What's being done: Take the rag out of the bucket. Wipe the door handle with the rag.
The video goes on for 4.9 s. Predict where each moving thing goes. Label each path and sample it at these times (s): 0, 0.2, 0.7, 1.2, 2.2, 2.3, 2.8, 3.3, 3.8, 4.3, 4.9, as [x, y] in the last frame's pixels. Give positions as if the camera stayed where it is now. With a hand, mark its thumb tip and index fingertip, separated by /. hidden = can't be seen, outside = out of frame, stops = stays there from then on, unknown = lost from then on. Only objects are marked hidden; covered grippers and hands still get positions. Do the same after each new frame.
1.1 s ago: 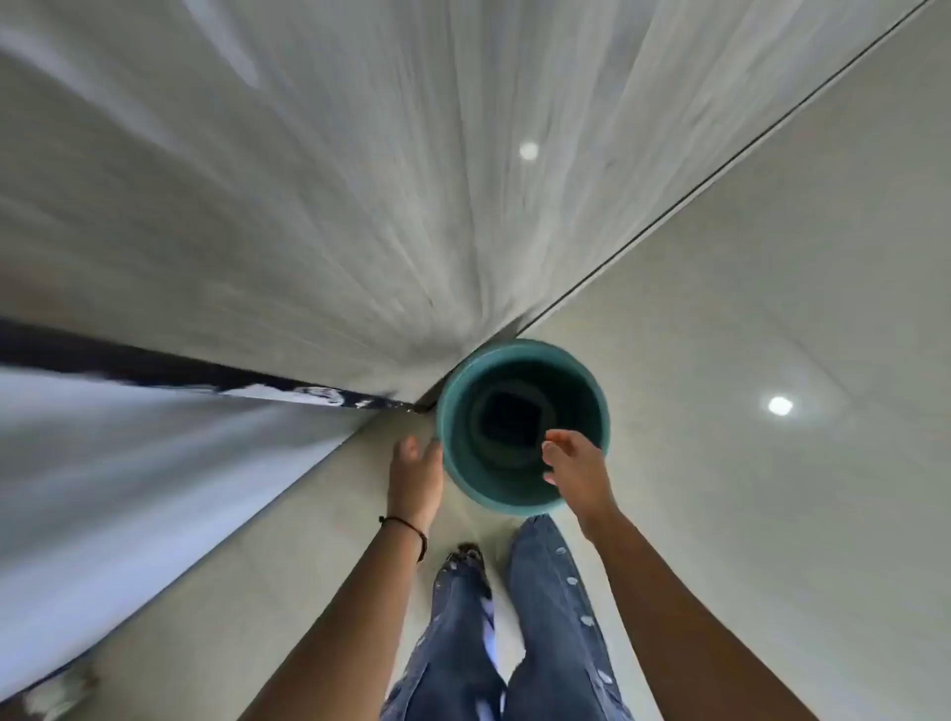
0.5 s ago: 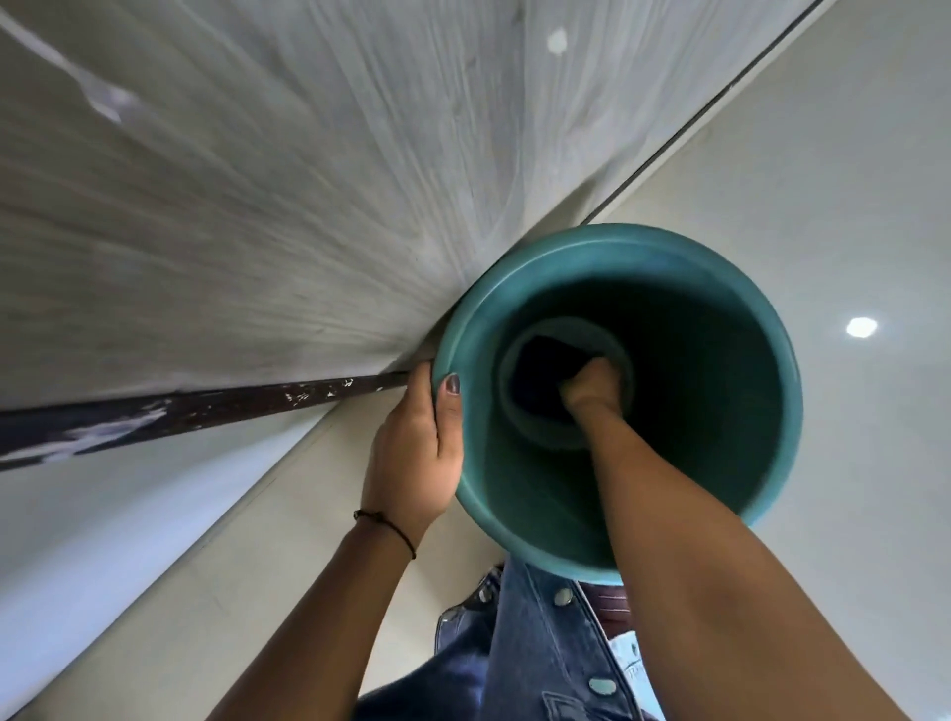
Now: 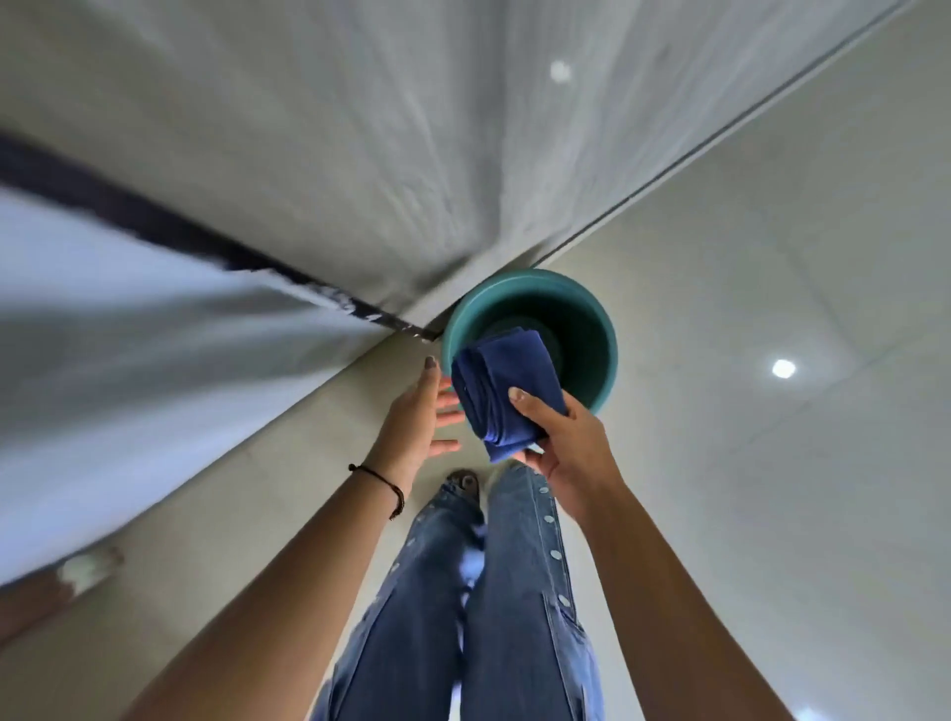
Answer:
dark blue rag: [507, 389] [452, 493] hidden hidden hidden hidden hidden hidden hidden hidden hidden
left hand: [437, 362]/[462, 383] [345, 479]/[406, 462] unknown
right hand: [510, 401]/[511, 386] [471, 546]/[455, 490] unknown

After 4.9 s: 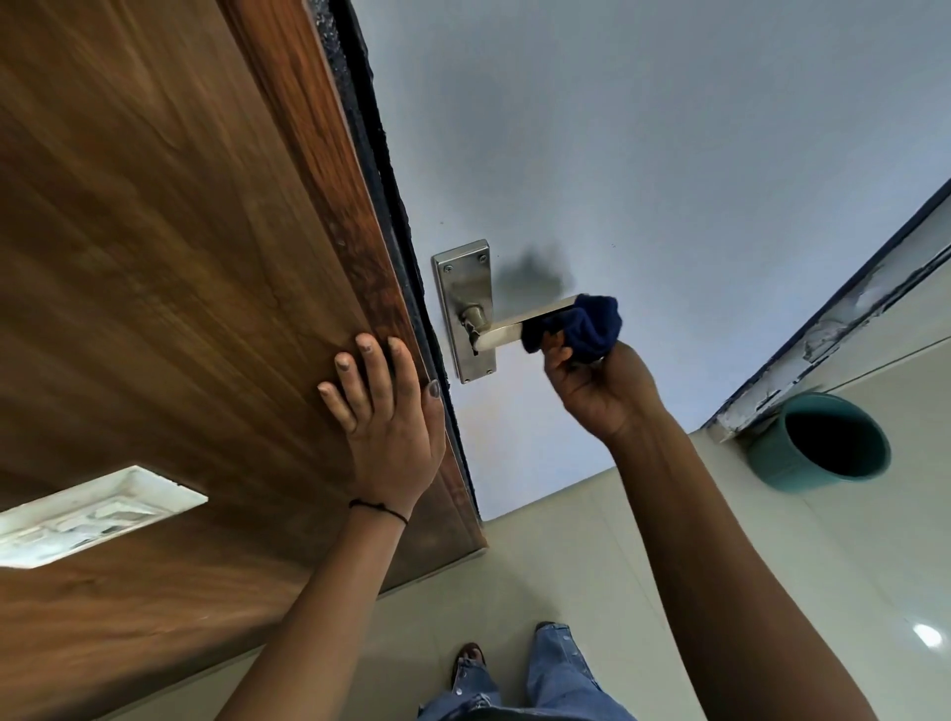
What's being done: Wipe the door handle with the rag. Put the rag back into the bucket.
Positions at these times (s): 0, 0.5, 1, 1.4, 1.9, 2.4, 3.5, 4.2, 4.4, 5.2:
dark blue rag: [576, 327] [558, 296] [482, 340] [544, 328] [594, 312] [622, 306] [712, 439] outside outside [844, 436]
left hand: [429, 382]/[385, 336] [434, 374]/[383, 338] [432, 375]/[383, 337] [435, 374]/[387, 336] [435, 373]/[387, 335] [433, 377]/[388, 339] [608, 417]/[586, 350] outside outside [836, 439]/[842, 433]
right hand: [572, 329]/[557, 314] [581, 311]/[561, 252] [494, 353]/[480, 308] [539, 332]/[530, 292] [592, 320]/[590, 286] [614, 305]/[616, 287] [714, 425]/[711, 403] outside outside [856, 447]/[851, 444]

